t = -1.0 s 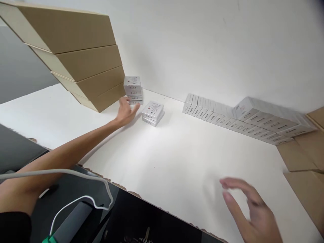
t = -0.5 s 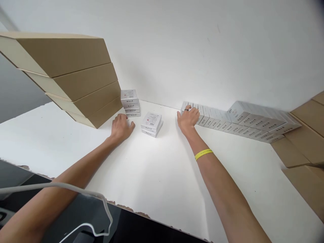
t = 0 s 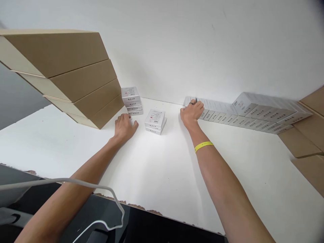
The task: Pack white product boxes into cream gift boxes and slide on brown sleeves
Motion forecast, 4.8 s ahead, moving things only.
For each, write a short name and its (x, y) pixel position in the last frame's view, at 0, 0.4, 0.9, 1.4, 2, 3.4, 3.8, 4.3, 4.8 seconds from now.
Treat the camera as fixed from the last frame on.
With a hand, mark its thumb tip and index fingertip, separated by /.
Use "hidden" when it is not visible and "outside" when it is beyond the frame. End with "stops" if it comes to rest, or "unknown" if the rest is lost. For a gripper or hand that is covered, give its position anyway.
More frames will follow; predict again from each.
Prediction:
white product box: (187, 102) (180, 109) (172, 100) (152, 101) (158, 130) (184, 162) (182, 161) (182, 164) (160, 106)
white product box: (192, 101) (185, 108) (169, 110) (154, 109) (162, 145) (186, 173) (184, 174) (183, 177) (167, 117)
left hand: (135, 122)/(132, 118) (136, 123)/(132, 119) (135, 124)/(132, 121) (135, 124)/(132, 122) (149, 160)/(153, 118) (178, 178)/(176, 150) (177, 182)/(173, 152) (176, 185)/(173, 157) (160, 131)/(146, 113)
right hand: (184, 108)/(190, 104) (178, 117)/(187, 111) (175, 104)/(178, 104) (156, 113)/(162, 101) (173, 139)/(166, 142) (191, 177)/(198, 151) (190, 177)/(198, 151) (191, 180)/(198, 150) (202, 179)/(210, 152)

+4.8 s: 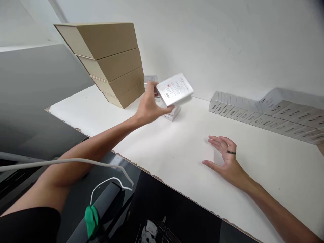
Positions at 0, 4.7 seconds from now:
left hand: (171, 112)/(162, 94) (218, 203)/(199, 155)
right hand: (203, 162)/(216, 140) outside

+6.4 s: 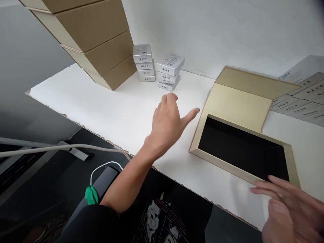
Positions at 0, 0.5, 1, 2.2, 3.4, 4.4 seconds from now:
white product box: (171, 63) (171, 63) (173, 61) (217, 147) (217, 147) hidden
white product box: (168, 75) (168, 75) (168, 75) (168, 75) (184, 56) (227, 154)
left hand: (195, 110)/(179, 102) (173, 74)/(155, 59) (173, 70)/(157, 57) (271, 126)/(247, 128) (196, 52)/(181, 39) (228, 173)/(238, 151)

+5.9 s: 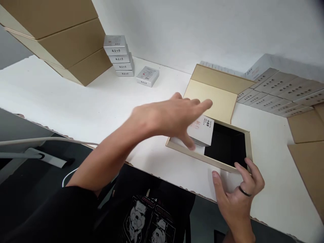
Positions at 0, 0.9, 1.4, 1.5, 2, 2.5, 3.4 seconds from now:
white product box: (183, 143) (183, 143) (183, 143) (183, 143) (183, 143) (183, 143) (203, 145)
white product box: (201, 130) (224, 148) (224, 148) (224, 148) (224, 148) hidden hidden
white product box: (147, 76) (147, 76) (150, 75) (156, 72) (164, 94) (239, 150) (228, 152)
left hand: (188, 146)/(201, 118) (175, 84)/(164, 68) (157, 78)/(138, 64) (162, 74)/(150, 53) (154, 104)/(158, 84) (216, 155)/(221, 140) (201, 159)/(209, 138)
right hand: (212, 172)/(234, 162) (212, 172)/(254, 171) (210, 171)/(250, 171) (210, 171)/(250, 171) (210, 171)/(248, 170) (213, 171)/(250, 170) (210, 163)/(206, 138)

